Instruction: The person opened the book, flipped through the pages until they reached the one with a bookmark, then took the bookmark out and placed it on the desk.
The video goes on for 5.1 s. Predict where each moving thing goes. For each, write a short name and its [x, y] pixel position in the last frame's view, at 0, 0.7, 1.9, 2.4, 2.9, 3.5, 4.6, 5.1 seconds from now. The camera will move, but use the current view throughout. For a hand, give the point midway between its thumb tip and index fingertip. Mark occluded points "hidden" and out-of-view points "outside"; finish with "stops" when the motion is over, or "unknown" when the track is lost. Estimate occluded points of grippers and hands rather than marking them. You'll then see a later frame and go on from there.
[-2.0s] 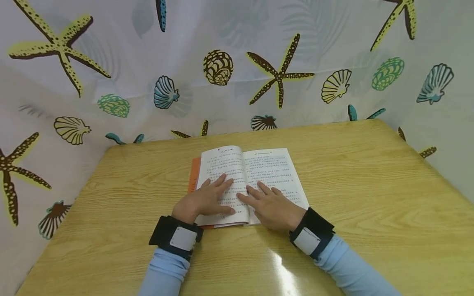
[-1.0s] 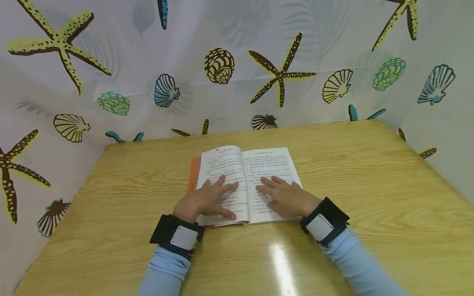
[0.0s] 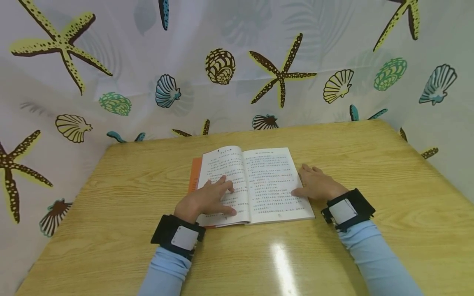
right hand: [294, 179] [295, 169] [247, 184] [246, 201] [248, 201] [248, 201] [261, 194] [287, 181]

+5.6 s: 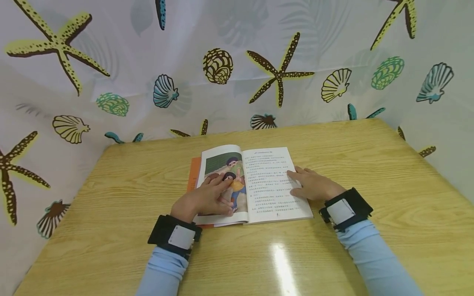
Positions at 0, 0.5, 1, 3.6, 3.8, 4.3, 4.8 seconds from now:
right hand: [288, 180] [288, 178] [293, 165] [249, 193] stops

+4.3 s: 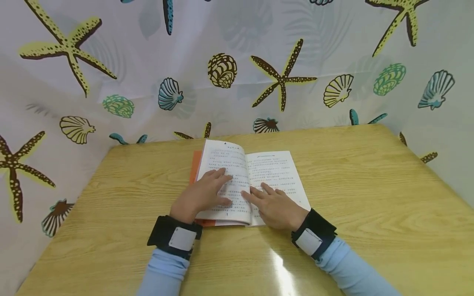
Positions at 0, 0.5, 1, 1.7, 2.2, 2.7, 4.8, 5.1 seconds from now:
right hand: [251, 197] [251, 198] [267, 192] [294, 182] [292, 177] [292, 173] [251, 197] [251, 198]

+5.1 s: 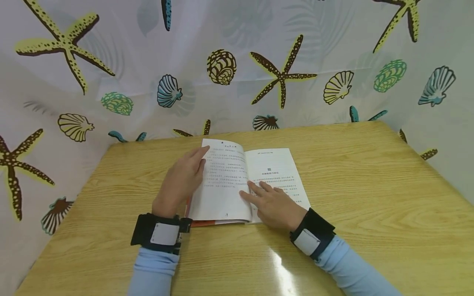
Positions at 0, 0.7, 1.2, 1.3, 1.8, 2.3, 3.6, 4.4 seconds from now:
left hand: [211, 155] [236, 190] [235, 193] [235, 193] [235, 193] [245, 194] [241, 197] [242, 197]
right hand: [251, 195] [251, 198] [250, 198] [251, 198] [268, 190] [278, 185] [290, 186] [292, 172]

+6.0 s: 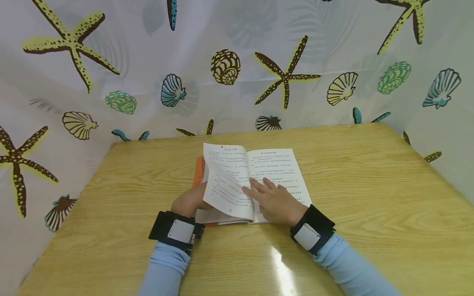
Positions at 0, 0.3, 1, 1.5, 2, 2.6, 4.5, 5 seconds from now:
right hand: [252, 191] [253, 191] [253, 193] [253, 193] [255, 193] [294, 180] [253, 194] [251, 194]

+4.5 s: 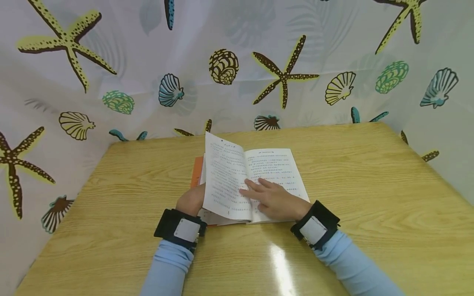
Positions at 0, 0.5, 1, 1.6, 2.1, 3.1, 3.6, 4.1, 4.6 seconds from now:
right hand: [251, 194] [249, 194] [247, 201] [246, 201] [247, 201] [295, 178] [294, 174] [298, 165] [298, 171]

